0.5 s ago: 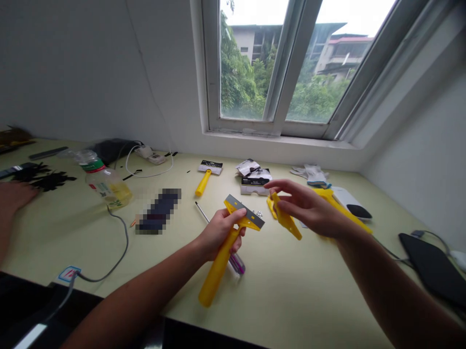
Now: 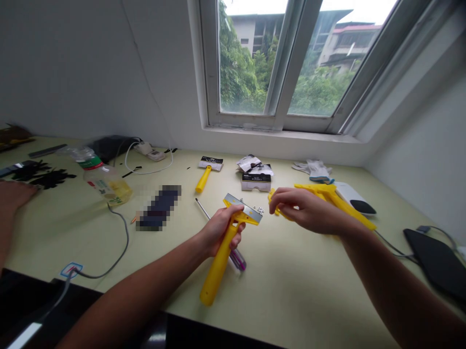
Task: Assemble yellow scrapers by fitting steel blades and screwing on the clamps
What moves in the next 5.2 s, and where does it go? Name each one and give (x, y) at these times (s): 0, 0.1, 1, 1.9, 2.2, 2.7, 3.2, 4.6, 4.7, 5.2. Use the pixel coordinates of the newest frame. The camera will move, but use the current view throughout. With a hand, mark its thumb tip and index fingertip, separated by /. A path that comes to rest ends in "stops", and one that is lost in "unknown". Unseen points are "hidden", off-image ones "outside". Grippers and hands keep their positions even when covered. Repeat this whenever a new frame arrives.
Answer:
yellow scraper handle: (225, 252) (225, 253) (225, 255) (227, 262) stops
steel scraper blade: (244, 207) (244, 208) (241, 207) (237, 204) (235, 203) (237, 201) (250, 210) (257, 218) stops
yellow clamp plate: (280, 206) (280, 206) (275, 203) (242, 212) (241, 214) (242, 213) (247, 216) (254, 223) stops
left hand: (244, 205)/(246, 218) (244, 205)/(246, 218) (240, 204)/(243, 219) (240, 223)/(244, 221) (240, 224)/(245, 226) (241, 220)/(244, 219) (251, 215)/(250, 219) (258, 225)/(251, 225) stops
right hand: (279, 208)/(273, 216) (277, 209)/(268, 214) (273, 200)/(267, 202) (238, 203)/(239, 208) (237, 206)/(240, 213) (237, 205)/(247, 202) (241, 204)/(241, 207) (257, 214)/(250, 216) (258, 215)/(251, 217) (256, 214)/(252, 213)

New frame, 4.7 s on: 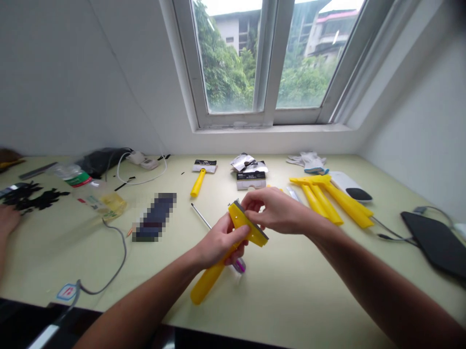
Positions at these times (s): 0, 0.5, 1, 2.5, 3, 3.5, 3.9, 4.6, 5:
steel scraper blade: (251, 218) (252, 217) (251, 219) (237, 204) (246, 212) stops
yellow clamp plate: (248, 224) (249, 223) (248, 224) (235, 210) (243, 218) (245, 218) (249, 219) (253, 225) (252, 225)
left hand: (251, 225)/(247, 227) (250, 223)/(245, 224) (251, 223)/(247, 225) (241, 211)/(237, 214) (246, 218)/(243, 217) (248, 219)/(245, 218) (252, 225)/(244, 218) (253, 226)/(239, 202) (252, 226)/(241, 213)

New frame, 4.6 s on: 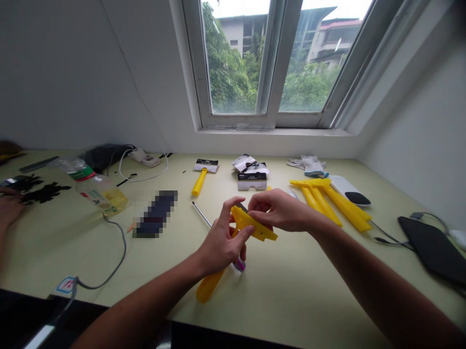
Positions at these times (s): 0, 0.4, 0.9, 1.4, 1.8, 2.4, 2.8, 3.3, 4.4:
steel scraper blade: (247, 210) (248, 210) (246, 209) (254, 218) (254, 218) (254, 219) (255, 221) (256, 223) (253, 220)
yellow clamp plate: (254, 225) (254, 225) (255, 225) (260, 233) (263, 234) (261, 231) (261, 232) (261, 231) (254, 227)
left hand: (254, 226)/(241, 201) (254, 226)/(242, 212) (251, 226)/(240, 223) (256, 233)/(245, 232) (257, 236)/(246, 233) (256, 230)/(246, 230) (258, 232)/(248, 231) (258, 231)/(248, 231) (255, 224)/(246, 226)
right hand: (250, 215)/(254, 219) (251, 215)/(254, 219) (254, 215)/(257, 217) (259, 218)/(260, 222) (261, 220)/(262, 222) (259, 219)/(260, 222) (262, 221)/(261, 224) (261, 223)/(256, 221) (261, 227)/(261, 228)

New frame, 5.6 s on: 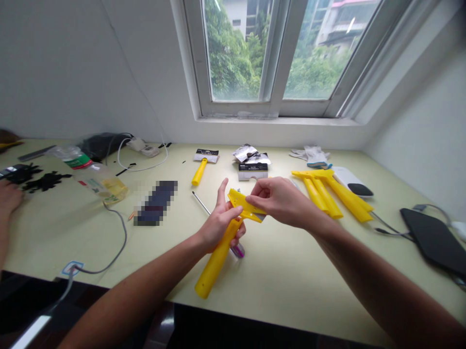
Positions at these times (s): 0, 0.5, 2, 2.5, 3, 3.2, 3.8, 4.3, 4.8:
yellow scraper handle: (222, 249) (221, 251) (222, 247) (223, 248) (230, 243) (223, 240) (223, 227) (225, 233) (225, 247)
steel scraper blade: (258, 214) hidden (252, 202) (250, 199) (247, 195) (243, 191) (226, 182) (233, 184) (242, 192)
yellow clamp plate: (246, 203) (245, 206) (248, 208) (247, 207) (249, 203) (240, 197) (225, 188) (232, 190) (241, 201)
left hand: (243, 207)/(225, 183) (243, 206)/(226, 183) (248, 205)/(246, 206) (247, 203)/(244, 206) (249, 203)/(248, 208) (239, 195)/(239, 202) (228, 188)/(228, 193) (235, 191)/(235, 198) (247, 202)/(247, 211)
right hand: (249, 198)/(255, 204) (247, 202)/(255, 209) (251, 200)/(253, 205) (248, 203)/(249, 206) (247, 205)/(250, 207) (248, 186)/(249, 194) (254, 195)/(254, 199) (249, 180)/(251, 183) (238, 197)/(241, 198)

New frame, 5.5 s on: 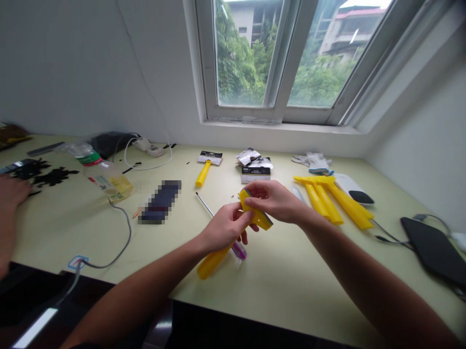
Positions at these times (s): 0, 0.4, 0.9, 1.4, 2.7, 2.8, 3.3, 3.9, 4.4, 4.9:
yellow scraper handle: (226, 246) (230, 232) (230, 224) (229, 225) (211, 207) (210, 209) (213, 208) (220, 222) stops
steel scraper blade: (259, 206) (264, 204) (264, 205) (262, 207) (224, 168) (221, 169) (222, 167) (234, 176) (235, 179) (230, 176)
yellow clamp plate: (255, 210) (258, 206) (259, 208) (258, 209) (223, 175) (220, 176) (221, 174) (233, 183) (234, 187) (229, 183)
left hand: (256, 210)/(257, 217) (253, 219)/(258, 201) (246, 218)/(260, 204) (244, 218)/(254, 206) (227, 189)/(223, 181) (227, 185)/(220, 180) (227, 183)/(223, 177) (238, 194)/(235, 188) (240, 197)/(236, 190) (234, 192)/(229, 188)
right hand: (245, 202)/(243, 200) (249, 194)/(250, 193) (250, 195)/(251, 193) (249, 193)/(249, 194) (256, 198)/(251, 200) (247, 200)/(241, 201) (232, 203)/(232, 208) (251, 187)/(248, 188) (251, 190)/(249, 191) (255, 184)/(257, 182)

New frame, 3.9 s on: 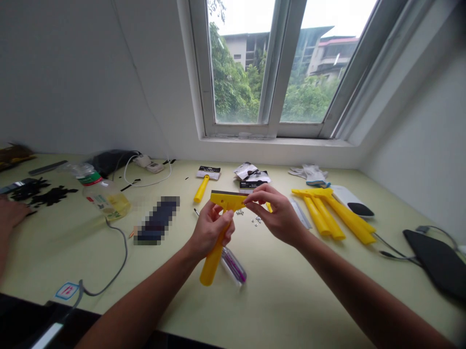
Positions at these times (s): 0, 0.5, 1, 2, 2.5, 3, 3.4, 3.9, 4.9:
purple-handled screwdriver: (226, 255) (226, 255) (226, 255) (333, 175) (317, 183) (314, 183) (312, 186) (313, 188) (317, 183)
small metal screw: (242, 203) (242, 206) (237, 202) (233, 200) (234, 201) (235, 201) stops
left hand: (235, 212)/(232, 205) (237, 215)/(233, 207) (231, 209)/(226, 205) (228, 208)/(223, 202) (230, 208)/(224, 202) (230, 210)/(224, 205) stops
right hand: (248, 204)/(244, 205) (248, 207)/(246, 208) (252, 201)/(254, 198) (354, 165)/(365, 158) (336, 178)/(347, 167) (335, 179)/(349, 169) (334, 182)/(347, 170) (332, 183)/(346, 171) (343, 176)/(355, 165)

